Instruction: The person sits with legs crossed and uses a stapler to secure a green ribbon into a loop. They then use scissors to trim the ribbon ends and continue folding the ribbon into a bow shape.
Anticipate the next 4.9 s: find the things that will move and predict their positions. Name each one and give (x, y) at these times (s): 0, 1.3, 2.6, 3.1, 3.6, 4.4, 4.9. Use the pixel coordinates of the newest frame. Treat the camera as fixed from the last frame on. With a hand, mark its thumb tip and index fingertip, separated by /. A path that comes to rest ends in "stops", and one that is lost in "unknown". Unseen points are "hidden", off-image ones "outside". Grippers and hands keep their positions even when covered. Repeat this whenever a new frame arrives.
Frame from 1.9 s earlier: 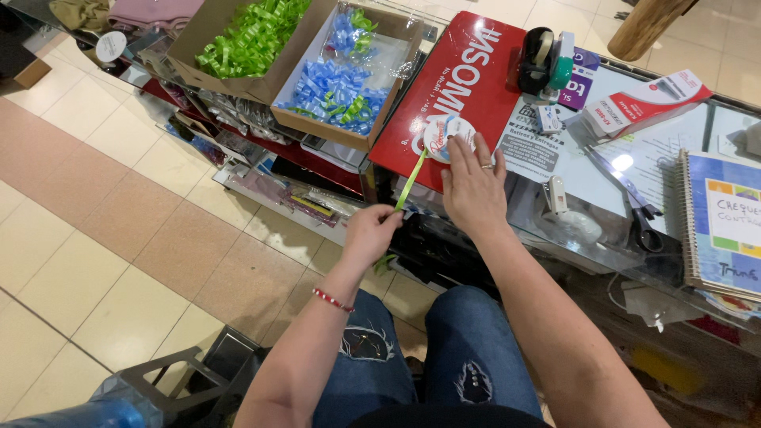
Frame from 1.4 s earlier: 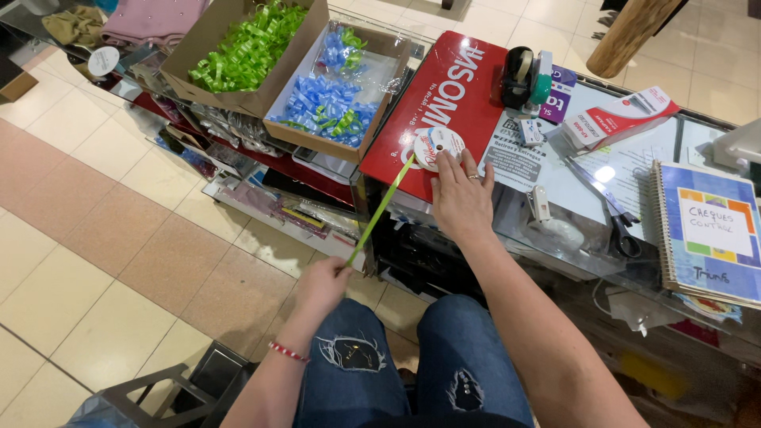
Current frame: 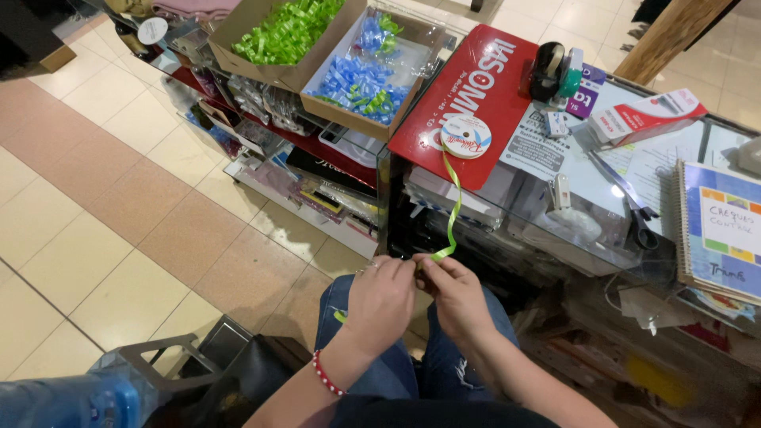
green satin ribbon: (442, 252) (405, 282) (436, 266) (439, 262) (441, 292) (452, 266) (448, 267)
left hand: (412, 279)/(413, 265) (378, 226)/(391, 227) (400, 273)/(404, 269) (433, 309)/(457, 291) (413, 278)/(430, 263) (436, 268)/(453, 250) (438, 268)/(445, 262)
right hand: (423, 261)/(416, 258) (433, 320)/(428, 331) (459, 295)/(448, 317) (454, 314)/(437, 335) (470, 323)/(455, 324) (455, 280)/(451, 283) (461, 279)/(461, 274)

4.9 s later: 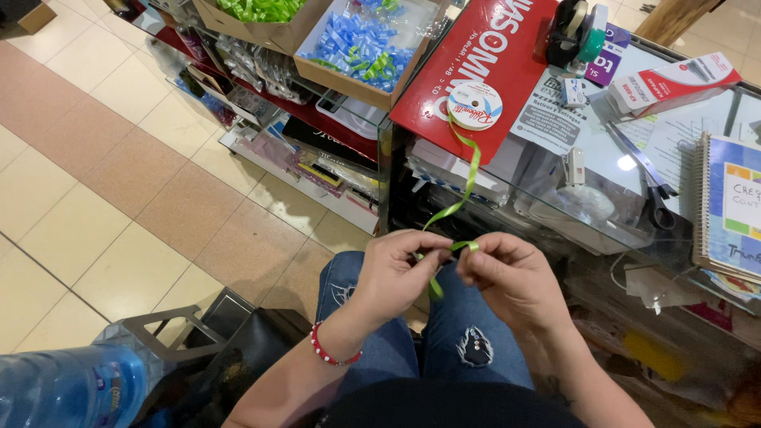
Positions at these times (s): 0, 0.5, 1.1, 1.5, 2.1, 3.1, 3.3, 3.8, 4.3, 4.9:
green satin ribbon: (455, 246) (457, 250) (442, 255) (436, 259) (434, 253) (422, 248) (423, 247) (434, 252) (423, 239) (417, 241)
left hand: (445, 247)/(453, 242) (450, 257)/(455, 255) (437, 256)/(440, 252) (437, 254)/(438, 250) (435, 247)/(436, 245) (430, 233)/(431, 231) (431, 233)/(432, 229) (439, 238)/(441, 229) (424, 224)/(430, 222) (426, 228)/(428, 227)
right hand: (468, 258)/(468, 254) (448, 258)/(453, 250) (450, 266)/(446, 255) (462, 250)/(458, 240) (446, 256)/(444, 243) (437, 262)/(438, 259) (438, 258)/(439, 255) (441, 240)/(442, 243) (421, 264)/(421, 261) (439, 244)/(436, 246)

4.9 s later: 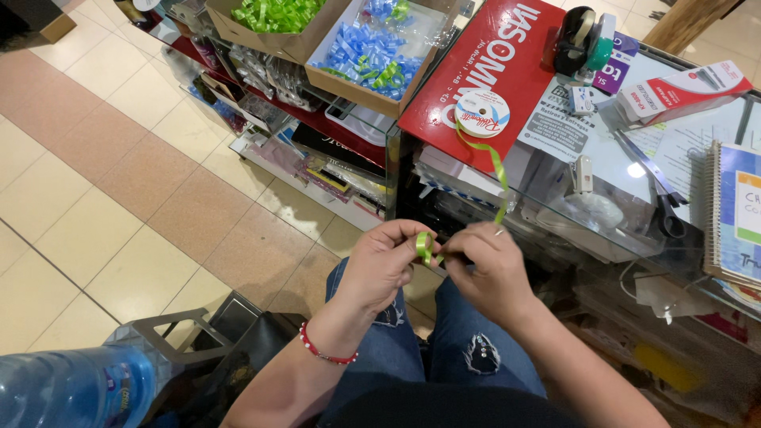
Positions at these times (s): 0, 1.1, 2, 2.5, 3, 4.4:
green satin ribbon: (424, 247) (431, 259) (437, 241) (441, 245) (453, 244) (438, 239)
left hand: (433, 234)/(436, 233) (435, 255)/(435, 250) (439, 232)/(439, 225) (444, 238)/(444, 230) (445, 241)/(444, 231) (447, 234)/(439, 230)
right hand: (447, 250)/(443, 252) (454, 207)/(455, 211) (445, 246)/(444, 243) (453, 238)/(447, 251) (448, 238)/(445, 246) (462, 242)/(454, 230)

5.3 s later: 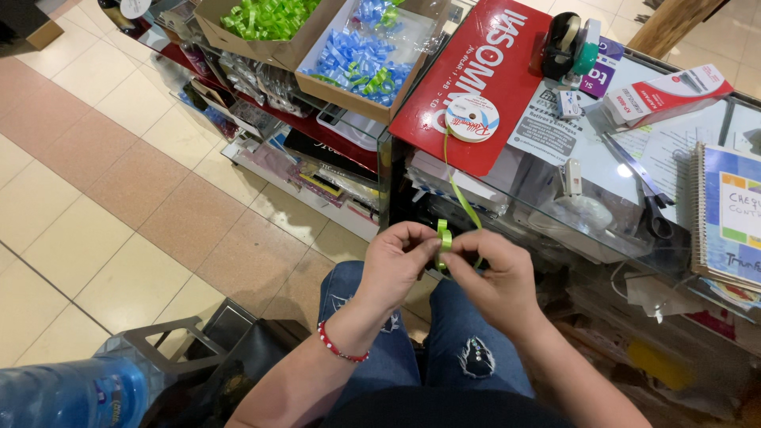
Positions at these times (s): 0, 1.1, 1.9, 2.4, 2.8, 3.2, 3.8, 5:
green satin ribbon: (444, 241) (439, 248) (438, 245) (442, 246) (431, 240) (428, 239) (423, 237) (397, 249)
left hand: (441, 243)/(437, 239) (435, 247)/(434, 238) (439, 245)/(432, 235) (438, 245)/(434, 236) (435, 238)/(430, 231) (436, 236)/(428, 229) (430, 232)/(424, 226) (399, 242)/(400, 235)
right hand: (442, 256)/(447, 252) (444, 246)/(441, 250) (444, 248)/(446, 240) (448, 244)/(447, 237) (452, 242)/(442, 229) (447, 248)/(439, 234) (438, 258)/(438, 240) (448, 227)/(440, 211)

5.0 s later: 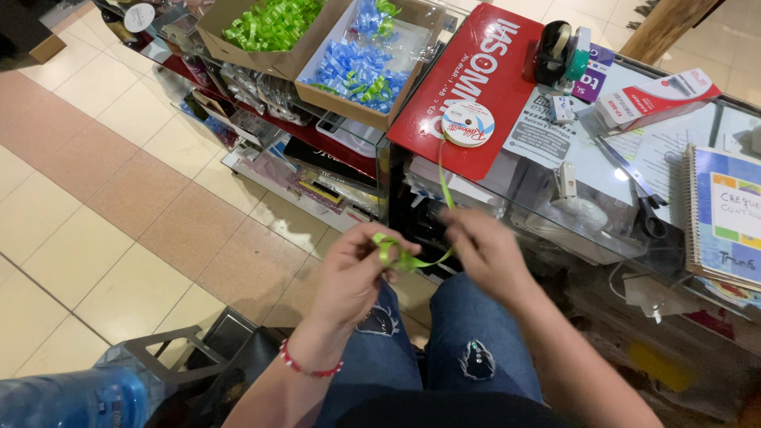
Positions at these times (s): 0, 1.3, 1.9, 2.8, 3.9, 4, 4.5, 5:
green satin ribbon: (397, 253) (216, 301) (401, 243) (409, 243) (427, 253) (430, 250) (430, 251) (408, 240)
left hand: (399, 246)/(400, 239) (244, 290)/(244, 283) (409, 234)/(404, 234) (417, 234)/(414, 227) (425, 249)/(422, 240) (425, 250)/(423, 241) (426, 248)/(426, 241) (414, 232)/(412, 234)
right hand: (447, 231)/(438, 215) (466, 142)/(484, 120) (415, 264)/(410, 246) (430, 259)/(421, 240) (429, 250)/(425, 256) (425, 251)/(424, 259) (435, 250)/(430, 257) (427, 265)/(425, 268)

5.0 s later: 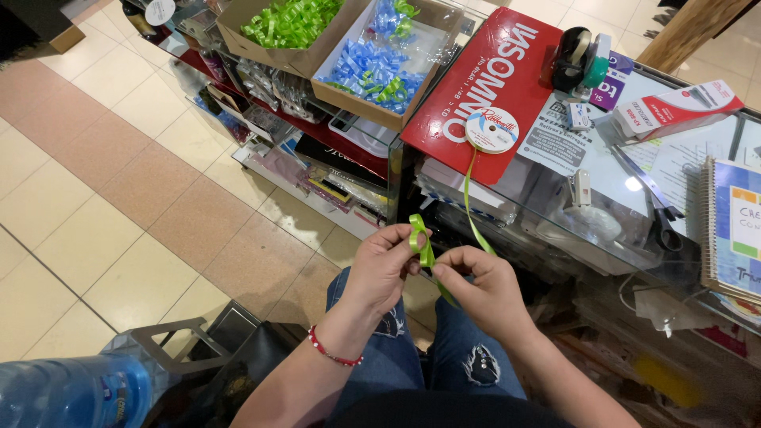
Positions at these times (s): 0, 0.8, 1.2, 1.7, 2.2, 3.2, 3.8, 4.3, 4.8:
green satin ribbon: (421, 241) (425, 249) (431, 258) (431, 260) (428, 251) (420, 240) (419, 239) (425, 242) (428, 246)
left hand: (427, 234)/(425, 236) (430, 241)/(427, 242) (438, 258)/(433, 258) (437, 257)/(435, 254) (434, 251)/(432, 249) (423, 234)/(421, 235) (423, 233)/(422, 234) (429, 238)/(427, 234) (432, 238)/(430, 233)
right hand: (439, 267)/(436, 271) (446, 250)/(441, 249) (442, 235)/(431, 229) (439, 233)/(434, 237) (448, 229)/(439, 216) (435, 271)/(434, 258) (442, 256)/(436, 242) (439, 246)/(433, 237) (438, 245)/(433, 245)

